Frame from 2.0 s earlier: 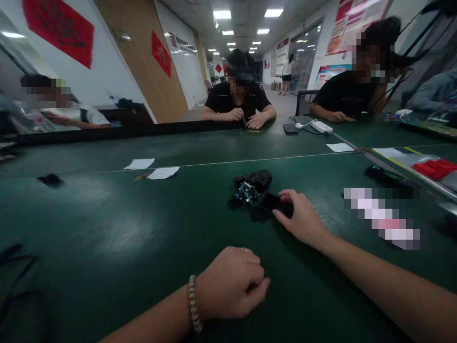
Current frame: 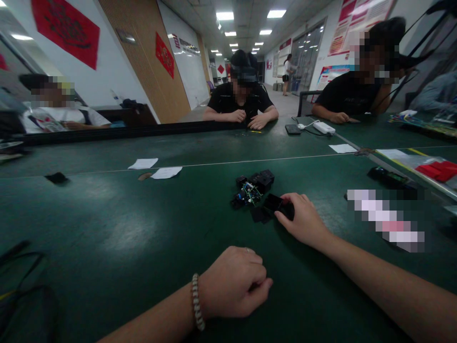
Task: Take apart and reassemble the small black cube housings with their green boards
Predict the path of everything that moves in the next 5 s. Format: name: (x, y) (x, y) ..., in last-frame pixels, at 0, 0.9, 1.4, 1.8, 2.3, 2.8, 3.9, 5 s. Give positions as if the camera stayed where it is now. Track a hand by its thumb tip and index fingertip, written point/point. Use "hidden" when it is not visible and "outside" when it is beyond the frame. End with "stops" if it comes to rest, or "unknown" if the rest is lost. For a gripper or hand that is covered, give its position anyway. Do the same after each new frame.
small black cube housing: (274, 204) (274, 204) (274, 204) (274, 203) (275, 202) (266, 220) (259, 226) (263, 227)
left hand: (267, 285)/(253, 294) (268, 286)/(254, 294) (268, 285)/(253, 294) (268, 287)/(254, 295) (268, 281)/(252, 291) (260, 248)/(255, 226) (249, 222)/(252, 218) (253, 230)/(252, 226)
right hand: (278, 212)/(278, 201) (278, 212)/(278, 201) (278, 212)/(279, 202) (279, 211)/(280, 202) (279, 209)/(281, 197) (273, 220)/(271, 213) (270, 236)/(269, 225) (270, 237)/(265, 220)

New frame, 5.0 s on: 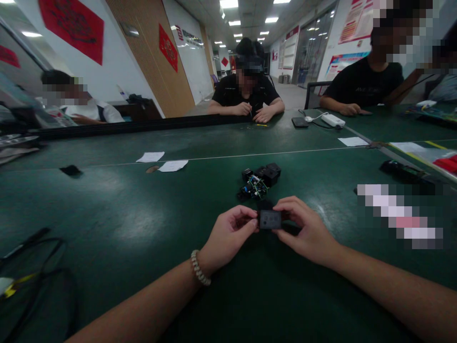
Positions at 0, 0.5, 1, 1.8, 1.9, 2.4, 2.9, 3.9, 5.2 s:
left hand: (260, 223)/(259, 218) (258, 220)/(259, 217) (258, 220)/(259, 221) (263, 227)/(263, 222) (264, 228)/(263, 222) (263, 226)/(263, 229) (261, 218)/(262, 223) (269, 239)/(267, 212) (259, 215)/(259, 212)
right hand: (278, 229)/(272, 213) (277, 236)/(272, 215) (274, 244)/(275, 225) (273, 235)/(277, 213) (275, 230)/(277, 211) (281, 215)/(275, 213) (279, 221)/(276, 211) (273, 241)/(270, 211) (276, 231)/(277, 216)

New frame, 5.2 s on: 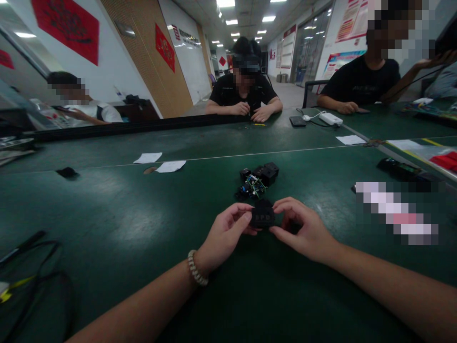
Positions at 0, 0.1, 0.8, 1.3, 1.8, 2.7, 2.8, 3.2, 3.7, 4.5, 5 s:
left hand: (256, 215)/(255, 212) (259, 221)/(257, 213) (258, 223)/(257, 207) (258, 222)/(257, 209) (258, 224)/(257, 209) (259, 226)/(261, 211) (261, 227)/(261, 211) (263, 232)/(260, 210) stops
right hand: (273, 230)/(273, 216) (273, 229)/(274, 214) (275, 223)/(270, 207) (273, 228)/(269, 209) (274, 226)/(269, 208) (274, 229)/(271, 212) (273, 230)/(271, 213) (273, 231)/(269, 212) (274, 231)/(267, 206) stops

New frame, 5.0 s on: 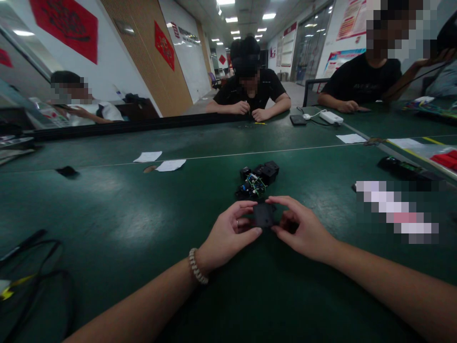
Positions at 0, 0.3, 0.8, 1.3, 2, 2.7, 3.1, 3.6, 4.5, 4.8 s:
right hand: (275, 229)/(266, 202) (276, 228)/(268, 200) (275, 229)/(268, 209) (273, 232)/(267, 205) (271, 230)/(265, 210) (272, 233)/(268, 207) (276, 227)/(270, 206) (276, 229)/(271, 213) (276, 231)/(270, 214) (275, 232)/(270, 217)

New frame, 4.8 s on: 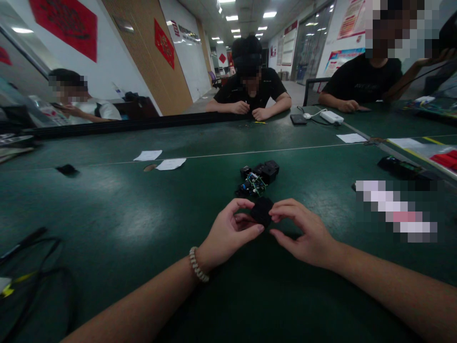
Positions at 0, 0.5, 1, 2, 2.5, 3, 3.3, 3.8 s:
right hand: (275, 230)/(270, 216) (275, 229)/(270, 213) (275, 226)/(271, 210) (277, 217)/(275, 202) (277, 215)/(274, 204) (276, 219)/(274, 221) (274, 225)/(273, 217) (276, 227)/(265, 200)

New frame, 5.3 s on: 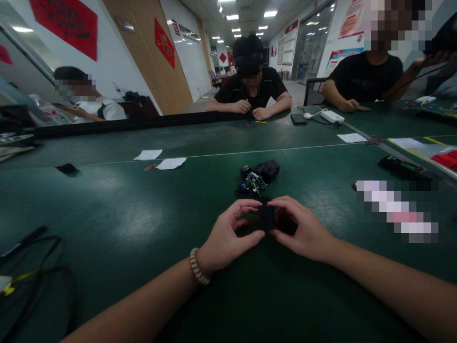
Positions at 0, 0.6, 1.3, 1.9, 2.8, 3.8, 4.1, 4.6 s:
left hand: (264, 235)/(262, 206) (264, 236)/(264, 209) (265, 238)/(266, 212) (264, 240)/(267, 214) (264, 234)/(263, 207) stops
right hand: (274, 231)/(266, 208) (272, 234)/(266, 210) (276, 219)/(268, 213) (273, 226)/(272, 219) (275, 232)/(266, 210) (274, 231)/(271, 208) (272, 234)/(270, 202) (272, 232)/(267, 205)

